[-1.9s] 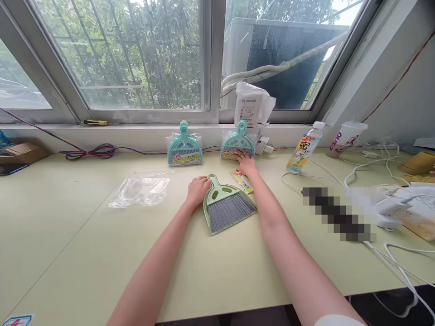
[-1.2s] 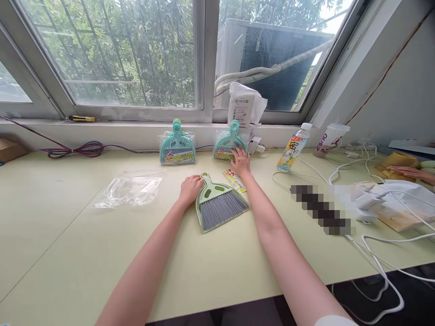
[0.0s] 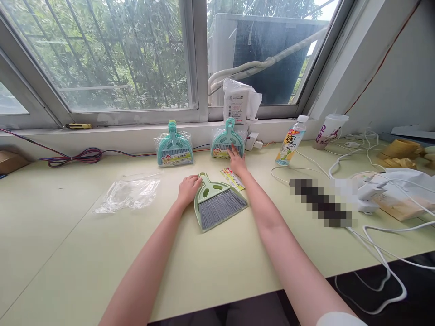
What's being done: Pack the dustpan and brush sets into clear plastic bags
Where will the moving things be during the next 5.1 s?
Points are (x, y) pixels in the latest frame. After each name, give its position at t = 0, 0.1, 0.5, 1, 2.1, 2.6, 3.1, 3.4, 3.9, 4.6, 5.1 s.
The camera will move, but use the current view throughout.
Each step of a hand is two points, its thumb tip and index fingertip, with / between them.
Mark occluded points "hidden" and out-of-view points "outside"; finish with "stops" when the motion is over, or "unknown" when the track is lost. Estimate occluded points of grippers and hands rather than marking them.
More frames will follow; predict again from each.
green dustpan and brush set: (217, 201) (216, 200) (215, 200) (216, 200) (227, 209) (230, 218) (229, 215) (229, 199) (197, 180) (197, 176) (202, 174)
yellow printed label card: (233, 178) (233, 178) (233, 178) (233, 178) hidden hidden hidden hidden (236, 184) (238, 186) (240, 185)
left hand: (200, 178)/(202, 180) (200, 178)/(201, 180) (199, 177)/(202, 182) (207, 187)/(206, 187) (219, 196)/(219, 193) (227, 204)/(223, 205) (225, 201)/(220, 201) (220, 201)/(221, 197) (186, 179)/(186, 181) (181, 179)/(184, 176) (187, 179)/(190, 174)
right hand: (234, 160)/(227, 147) (236, 158)/(229, 146) (233, 160)/(229, 155) (227, 178)/(227, 172) (232, 184)/(227, 188) (229, 196)/(228, 196) (226, 193)/(225, 193) (245, 171)/(235, 176) (238, 191)/(239, 185) (245, 194)/(245, 187) (249, 194)/(251, 181)

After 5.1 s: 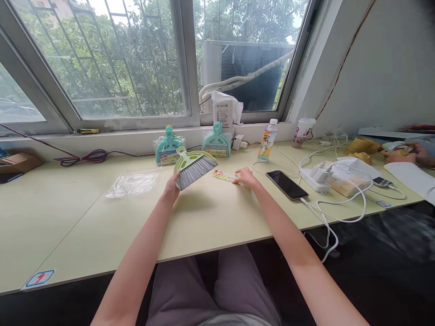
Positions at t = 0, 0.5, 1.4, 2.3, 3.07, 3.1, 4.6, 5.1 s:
green dustpan and brush set: (193, 167) (187, 165) (202, 173) (203, 167) (207, 166) (208, 166) (203, 185) (207, 179)
yellow printed label card: (225, 177) (230, 168) (208, 181) (211, 175) (214, 172) (215, 172) (211, 184) (216, 178)
clear plastic bag: (134, 184) (134, 184) (134, 184) (134, 184) (134, 184) (134, 184) (154, 183) (150, 184)
left hand: (180, 170)/(183, 167) (185, 170)/(182, 166) (201, 184)/(200, 174) (205, 181)/(201, 170) (195, 171)/(197, 169) (190, 170)/(193, 169) (169, 180)/(171, 180) (165, 184)/(172, 181)
right hand: (233, 183)/(235, 174) (233, 172)/(234, 166) (214, 176)/(219, 177) (214, 173)/(215, 171) (215, 172)/(216, 171) (216, 172)/(217, 171) (214, 183)/(212, 181) (217, 178)/(216, 176)

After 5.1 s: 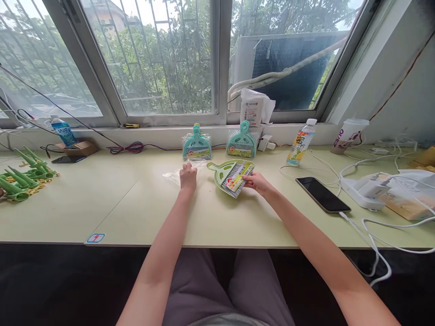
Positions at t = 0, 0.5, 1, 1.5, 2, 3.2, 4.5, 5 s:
green dustpan and brush set: (230, 177) (229, 177) (229, 180) (225, 181) (231, 176) (232, 161) (236, 157) (236, 155)
yellow printed label card: (239, 177) (238, 177) (237, 181) (232, 182) (238, 178) (240, 167) (243, 164) (244, 163)
clear plastic bag: (178, 175) (182, 175) (180, 176) (186, 171) (185, 177) (228, 151) (236, 152) (237, 150)
left hand: (190, 176)/(196, 175) (201, 181)/(211, 177) (192, 176)/(193, 167) (198, 171)/(202, 165) (198, 171)/(202, 165) (223, 167)/(229, 168) (233, 173)/(226, 164) (232, 174)/(224, 163)
right hand: (241, 177)/(240, 175) (239, 177)/(238, 175) (238, 180)/(238, 179) (234, 180)/(233, 178) (237, 176)/(237, 175) (242, 169)/(242, 168) (243, 168)/(244, 166) (244, 167)/(244, 165)

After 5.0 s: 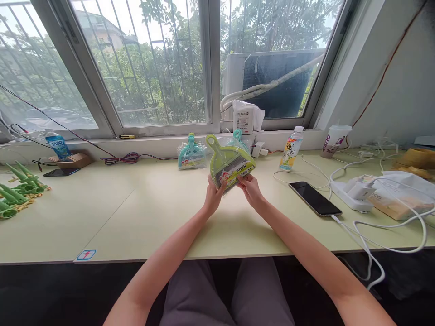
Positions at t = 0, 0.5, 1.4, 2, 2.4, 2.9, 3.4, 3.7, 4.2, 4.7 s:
green dustpan and brush set: (230, 163) (229, 169) (232, 171) (230, 171) (231, 173) (227, 170) (232, 165) (227, 170) (229, 167) (229, 168)
yellow printed label card: (237, 171) (235, 177) (234, 180) (232, 180) (232, 184) (230, 179) (235, 173) (231, 179) stops
clear plastic bag: (228, 159) (229, 168) (232, 171) (230, 171) (232, 174) (227, 172) (232, 166) (227, 172) stops
left hand: (226, 182)/(218, 172) (225, 182)/(221, 171) (229, 186)/(225, 173) (227, 185)/(223, 176) (228, 187)/(225, 177) (222, 183)/(220, 172) (229, 183)/(231, 177) (222, 179)/(226, 175) (222, 181)/(224, 173) (224, 185)/(225, 176)

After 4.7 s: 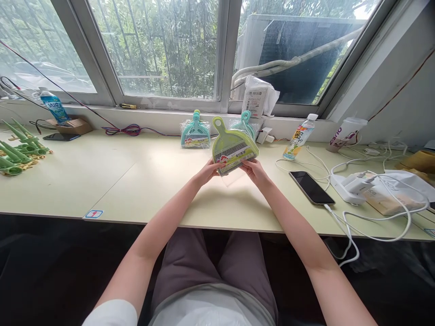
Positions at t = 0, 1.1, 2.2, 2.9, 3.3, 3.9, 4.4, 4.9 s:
green dustpan and brush set: (233, 149) (220, 150) (228, 157) (236, 149) (235, 145) (231, 148) (233, 153) (240, 136)
yellow printed label card: (235, 158) (222, 159) (228, 166) (234, 158) (232, 156) (228, 159) (231, 162) (238, 144)
clear plastic bag: (233, 152) (220, 151) (228, 157) (236, 149) (235, 146) (231, 148) (233, 153) (240, 136)
left hand: (226, 165)/(227, 157) (213, 160)/(218, 157) (223, 173)/(224, 164) (221, 160)/(221, 162) (218, 158)/(215, 150) (215, 159)/(215, 160) (214, 159)/(215, 158) (186, 147)/(185, 142)

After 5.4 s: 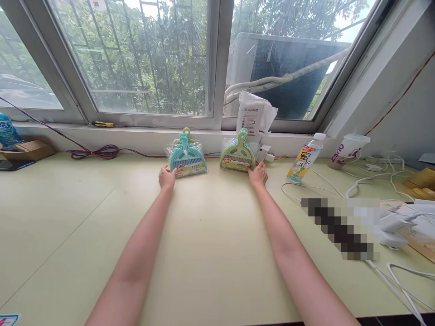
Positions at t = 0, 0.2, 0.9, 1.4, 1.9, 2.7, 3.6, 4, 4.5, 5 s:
teal dustpan and brush set: (187, 158) (187, 160) (188, 164) (189, 167) (200, 173) (230, 191) (235, 191) (235, 192) (227, 196) (210, 195)
clear plastic bag: (186, 158) (186, 160) (187, 163) (188, 166) (186, 171) (182, 182) (173, 185) (160, 197) stops
yellow and blue label card: (190, 168) (191, 171) (193, 176) (193, 178) (206, 183) (238, 194) (244, 191) (245, 192) (237, 194) (257, 191)
left hand: (175, 169)/(169, 166) (174, 171)/(169, 168) (175, 176)/(176, 174) (175, 175)/(175, 174) unknown
right hand: (249, 167)/(256, 165) (249, 165)/(255, 163) (230, 176)/(226, 167) (228, 174)/(222, 164) (232, 182)/(225, 176) (237, 193)/(240, 187) (246, 191)/(248, 184) (245, 192)/(248, 186) (239, 194)/(241, 187) (260, 185)/(256, 190)

